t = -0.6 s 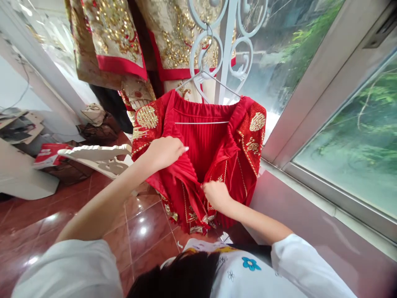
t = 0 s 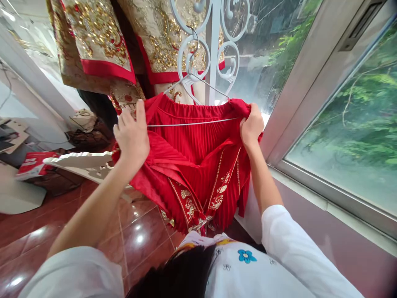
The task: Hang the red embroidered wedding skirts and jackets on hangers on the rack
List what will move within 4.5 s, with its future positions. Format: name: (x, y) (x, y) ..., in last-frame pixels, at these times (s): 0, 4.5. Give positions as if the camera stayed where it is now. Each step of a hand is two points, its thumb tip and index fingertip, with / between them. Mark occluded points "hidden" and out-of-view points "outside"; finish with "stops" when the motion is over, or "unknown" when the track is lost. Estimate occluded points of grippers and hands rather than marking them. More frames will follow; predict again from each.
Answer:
red pleated skirt with gold embroidery: (192, 161) (248, 237)
left hand: (143, 126)/(139, 102) (218, 224)/(216, 223)
right hand: (250, 119)/(250, 106) (233, 198)/(237, 189)

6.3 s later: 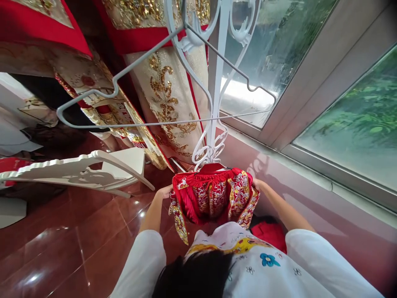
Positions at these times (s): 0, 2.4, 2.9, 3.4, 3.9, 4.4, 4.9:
red skirt with silver and gold embroidered panels: (211, 197) (206, 189) (205, 186) (208, 191) (211, 191) (211, 187) (208, 187)
left hand: (179, 182)/(181, 185) (195, 189)/(191, 187) (212, 189)/(209, 189) (209, 223)/(206, 221) (210, 186)/(212, 183) (206, 210)/(207, 210) (212, 206)/(210, 202)

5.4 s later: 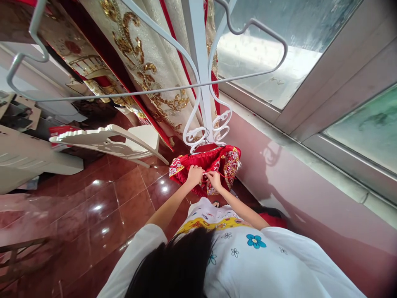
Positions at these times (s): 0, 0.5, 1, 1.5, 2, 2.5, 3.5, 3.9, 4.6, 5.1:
red skirt with silver and gold embroidered panels: (206, 170) (206, 168) (202, 174) (188, 176) (177, 166) (167, 164) (164, 165) (171, 165) (185, 165) (195, 165)
red and black hanger: (205, 148) (205, 148) (206, 145) (198, 107) outside outside hidden hidden hidden hidden
left hand: (203, 173)/(203, 175) (194, 175)/(194, 172) (178, 157)/(176, 157) (113, 132)/(110, 123) unknown
right hand: (204, 173)/(204, 176) (220, 177)/(221, 178) (230, 148)/(227, 149) (259, 126)/(251, 107) outside (244, 12)/(238, 28) (256, 73)/(261, 38) (282, 43)/(271, 50) unknown

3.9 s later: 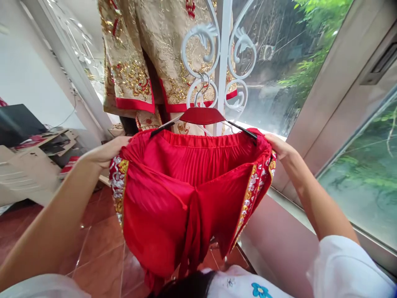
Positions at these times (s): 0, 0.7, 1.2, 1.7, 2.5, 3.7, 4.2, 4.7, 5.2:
white wire hanger: (194, 132) (194, 132) (194, 132) (194, 132) (194, 132) (194, 132) (258, 129) (272, 136) (217, 184)
red skirt with silver and gold embroidered panels: (192, 195) (201, 196) (208, 197) (197, 192) (215, 231) (173, 234) (169, 230) (176, 233) (197, 233)
red and black hanger: (202, 116) (202, 116) (202, 116) (202, 116) (202, 116) (192, 117) (254, 110) (272, 123) (219, 185)

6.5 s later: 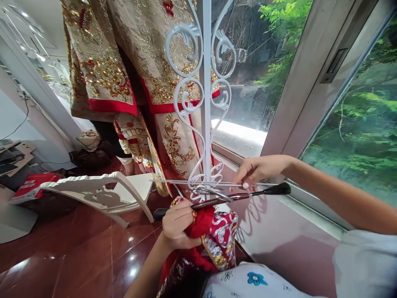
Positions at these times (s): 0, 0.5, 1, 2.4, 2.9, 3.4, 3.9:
white wire hanger: (211, 184) (258, 162) (279, 110) (245, 141) stops
red skirt with silver and gold embroidered panels: (205, 244) (202, 244) (197, 242) (181, 233) (174, 228) (185, 229) (198, 210)
red and black hanger: (214, 201) (208, 212) (192, 204) (190, 111) (194, 116) stops
left hand: (209, 232)/(193, 233) (194, 238)/(184, 237) (176, 228)/(167, 239) (156, 202)/(143, 226) (154, 193)/(151, 201) (186, 185)/(182, 178) (136, 185)/(135, 181)
right hand: (242, 189)/(230, 193) (250, 148)/(240, 151) (274, 97)/(265, 96) (214, 114)/(208, 116) (214, 120)/(208, 120) (180, 202)/(181, 171) (245, 162)/(240, 161)

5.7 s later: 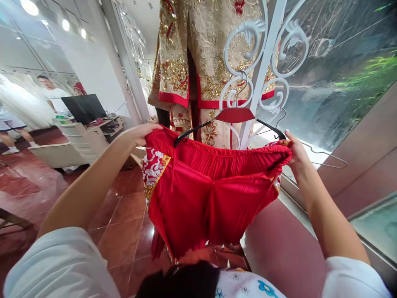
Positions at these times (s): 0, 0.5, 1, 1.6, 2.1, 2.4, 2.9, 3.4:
red skirt with silver and gold embroidered panels: (214, 195) (214, 193) (213, 194) (213, 189) (207, 184) (206, 184) (216, 182) (222, 181)
red and black hanger: (235, 115) hidden hidden (228, 114) stops

